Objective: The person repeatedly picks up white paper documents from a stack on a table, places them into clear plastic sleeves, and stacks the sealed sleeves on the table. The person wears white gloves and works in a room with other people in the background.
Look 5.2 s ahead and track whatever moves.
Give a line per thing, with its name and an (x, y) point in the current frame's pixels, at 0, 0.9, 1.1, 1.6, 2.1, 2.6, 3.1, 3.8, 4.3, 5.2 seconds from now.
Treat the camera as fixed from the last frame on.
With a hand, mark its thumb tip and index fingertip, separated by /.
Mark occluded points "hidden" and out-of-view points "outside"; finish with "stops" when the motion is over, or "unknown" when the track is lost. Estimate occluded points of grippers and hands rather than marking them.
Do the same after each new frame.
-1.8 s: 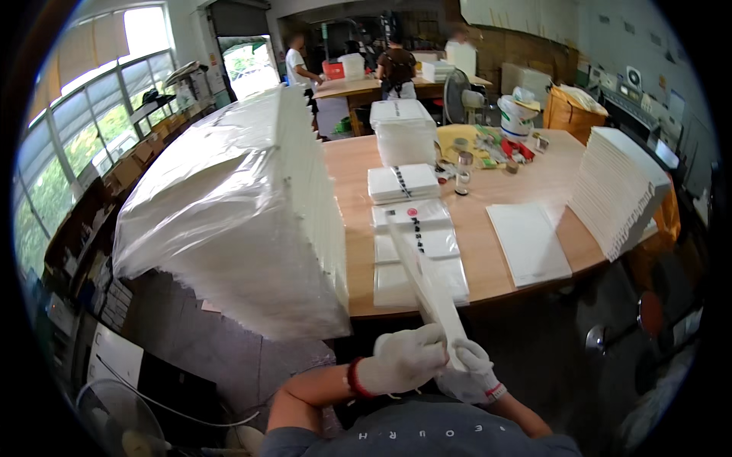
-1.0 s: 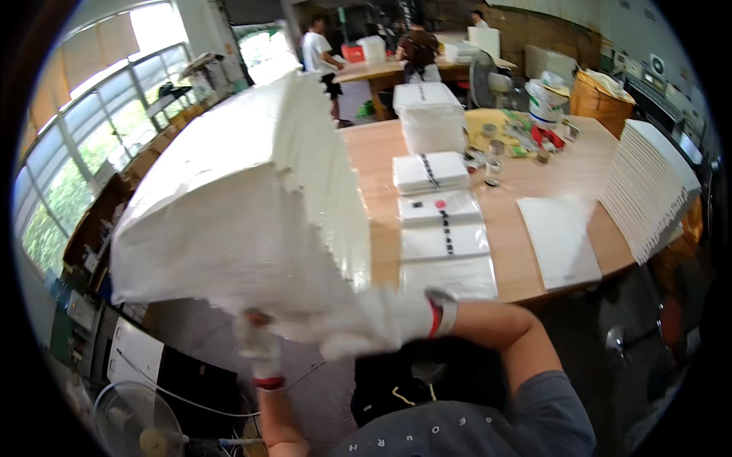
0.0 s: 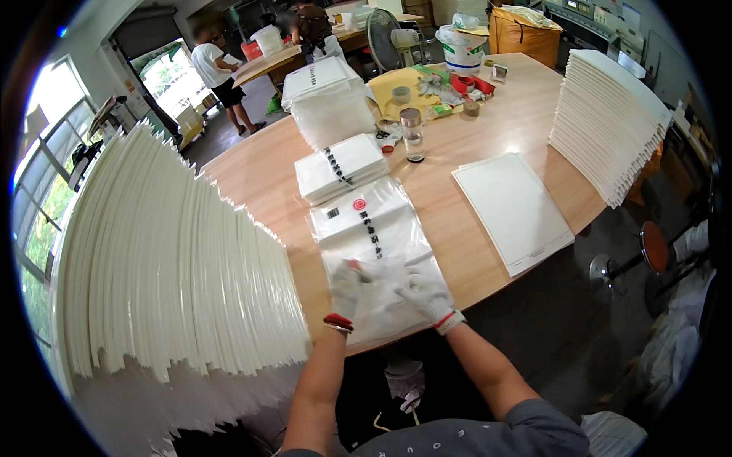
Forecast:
clear printed plastic sleeve: (375, 257) (381, 256) (377, 259) (377, 259) (377, 259) (377, 259) (370, 253) (380, 252) (393, 302) (400, 344)
white paper document: (514, 211) (513, 211) (514, 208) (496, 296) (484, 301) (472, 303) (472, 318) (415, 315) (412, 356) (407, 353)
left hand: (357, 263)/(362, 270) (377, 293)/(364, 271) (389, 319)/(384, 301) (466, 335)/(468, 318) (463, 353)/(457, 330) (406, 287)/(411, 282) (387, 260)/(392, 253) (379, 302)/(380, 287) (366, 378)/(362, 377) (418, 450)/(417, 450)
right hand: (396, 291)/(407, 294) (502, 275)/(511, 252) (511, 263)/(518, 244) (502, 341)/(496, 333) (473, 329)/(475, 318) (505, 346)/(501, 334) (510, 361)/(502, 346) (443, 265)/(449, 258) (461, 363)/(466, 329) (449, 392)/(439, 383)

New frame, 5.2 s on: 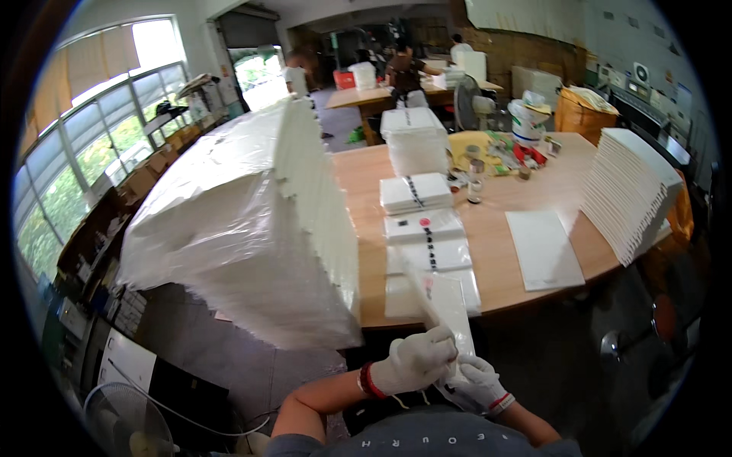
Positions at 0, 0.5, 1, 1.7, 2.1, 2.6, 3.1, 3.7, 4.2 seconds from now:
clear printed plastic sleeve: (440, 306) (230, 115) (214, 155) stops
white paper document: (444, 314) (234, 95) (222, 149) stops
clear printed plastic sleeve: (428, 246) (428, 246) (428, 246) (430, 266) (428, 268) (431, 260) (432, 263) (432, 263) (426, 260)
white paper document: (543, 249) (543, 249) (543, 249) (543, 249) (543, 249) (543, 249) (544, 258) (510, 325) (499, 296)
left hand: (446, 363)/(447, 357) (89, 184)/(90, 171) (367, 337)/(371, 334) (437, 277)/(433, 279) (433, 248)/(435, 247) (439, 269)/(434, 247) (476, 317)/(481, 306) (481, 346)/(476, 328) (435, 268)/(423, 250)
right hand: (464, 366)/(457, 359) (307, 93)/(281, 110) (380, 359)/(366, 352) (445, 285)/(437, 288) (448, 279)/(453, 268) (459, 306)/(455, 296) (535, 304)/(537, 297) (532, 336)/(521, 337) (508, 337)/(507, 324)

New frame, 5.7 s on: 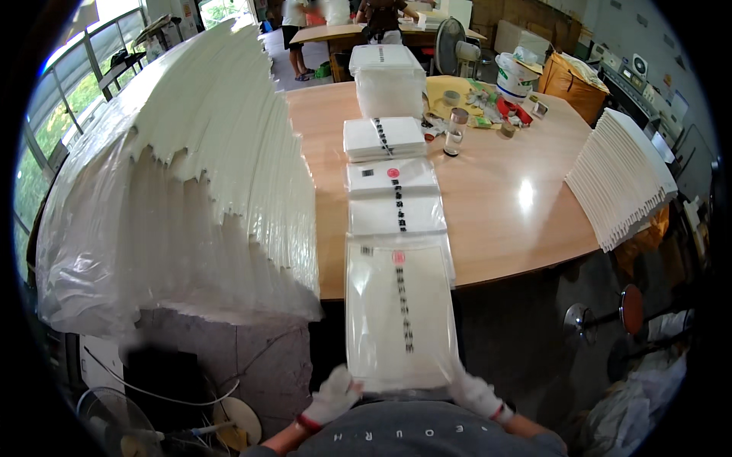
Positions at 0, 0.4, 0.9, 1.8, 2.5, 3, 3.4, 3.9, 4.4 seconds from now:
clear printed plastic sleeve: (400, 311) (400, 318) (386, 236) (144, 115) (140, 108) hidden hidden hidden hidden
white paper document: (400, 320) (402, 318) (384, 234) (154, 90) (148, 95) hidden hidden hidden hidden
left hand: (359, 384)/(355, 375) (350, 384)/(355, 383) (358, 453)/outside (67, 178)/(86, 152) (134, 287)/(118, 262) (335, 359)/(329, 352) (425, 331)/(418, 325) (494, 306)/(487, 303) (569, 272)/(565, 275)
right hand: (445, 391)/(445, 366) (476, 387)/(471, 372) (428, 294)/(416, 273) (231, 27)/(226, 21) (273, 313)/(259, 303) (470, 339)/(457, 340) (528, 355)/(516, 356) (573, 324)/(563, 320) (586, 302)/(587, 304)

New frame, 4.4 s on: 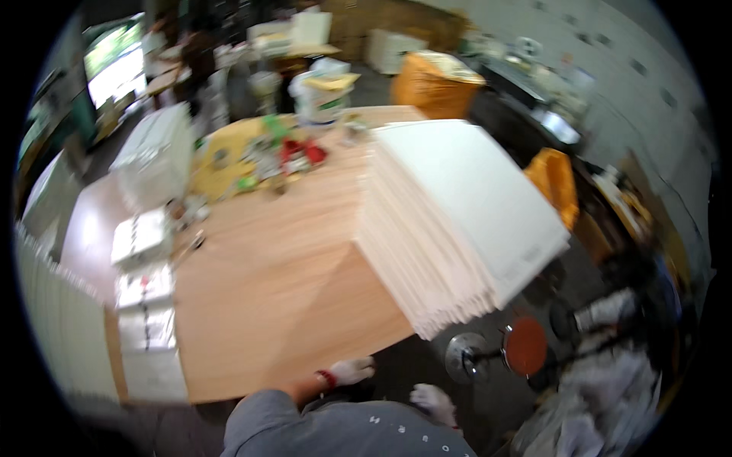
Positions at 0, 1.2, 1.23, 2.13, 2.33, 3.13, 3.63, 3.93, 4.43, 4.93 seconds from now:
tall stack of white documents: (455, 223) (426, 228) (427, 227) (425, 227) (414, 238) (255, 298) (249, 285) (254, 281) stops
left hand: (372, 371)/(373, 370) (405, 324)/(412, 324) (406, 324)/(411, 325) (403, 336)/(404, 338) (389, 350)/(394, 351) (271, 392)/(281, 396) (261, 444)/(256, 441) outside outside outside
right hand: (420, 391)/(420, 394) (399, 297)/(401, 305) (399, 297)/(401, 305) (402, 304)/(404, 313) (386, 325)/(388, 332) (347, 306)/(353, 311) (330, 316)/(337, 320) (335, 323)/(342, 327) (371, 334)/(378, 339) (354, 327)/(360, 333)

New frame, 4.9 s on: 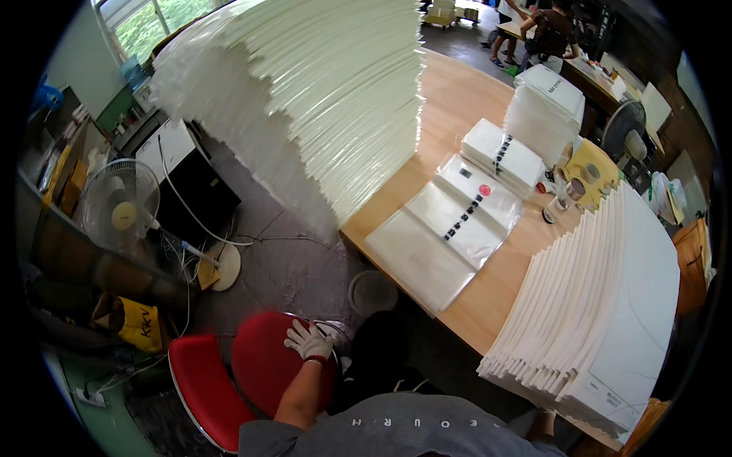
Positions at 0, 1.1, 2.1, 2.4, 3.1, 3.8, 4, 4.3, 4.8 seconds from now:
red swivel chair with backrest: (272, 366) hidden (180, 357) (180, 357) (180, 357) (180, 357) (180, 357) (180, 357) hidden
left hand: (331, 338)/(309, 323) (334, 276)/(332, 271) (346, 275)/(348, 274) (324, 296)/(329, 290) (332, 290)/(335, 284) (287, 324)/(287, 321) (290, 326)/(289, 324) (287, 329)/(287, 328) (271, 303)/(272, 299)
right hand: (551, 379)/(546, 385) (392, 368)/(396, 362) (384, 308)/(394, 287) (386, 290)/(385, 275) (374, 324)/(374, 321) (361, 323)/(363, 317) (364, 326)/(365, 321) (353, 323)/(354, 321) (326, 312)/(331, 311)

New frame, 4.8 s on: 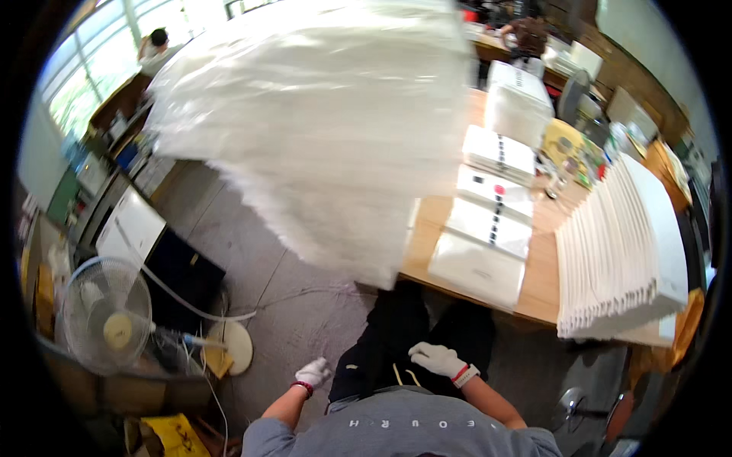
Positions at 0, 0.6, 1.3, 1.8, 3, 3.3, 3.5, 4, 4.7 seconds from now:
clear printed plastic sleeve: (486, 238) (491, 237) (495, 232) (510, 232) (508, 243) (508, 243) (502, 237) (498, 235) (487, 254)
white paper document: (661, 234) (661, 234) (661, 234) (661, 234) (598, 290) (573, 311) (521, 309) (469, 294) (452, 307)
left hand: (330, 372)/(327, 368) (474, 274)/(473, 268) (475, 227)/(477, 229) (506, 247)/(506, 231) (547, 351)/(567, 302) (525, 311)/(536, 276) (511, 249)/(511, 238) (486, 298)/(494, 288) (425, 276)/(425, 269)
right hand: (416, 357)/(415, 353) (469, 341)/(470, 336) (504, 286)/(507, 288) (506, 290)/(505, 280) (611, 356)/(609, 336) (542, 347)/(559, 335) (525, 355)/(531, 342) (505, 294)/(533, 281) (497, 312)/(498, 306)

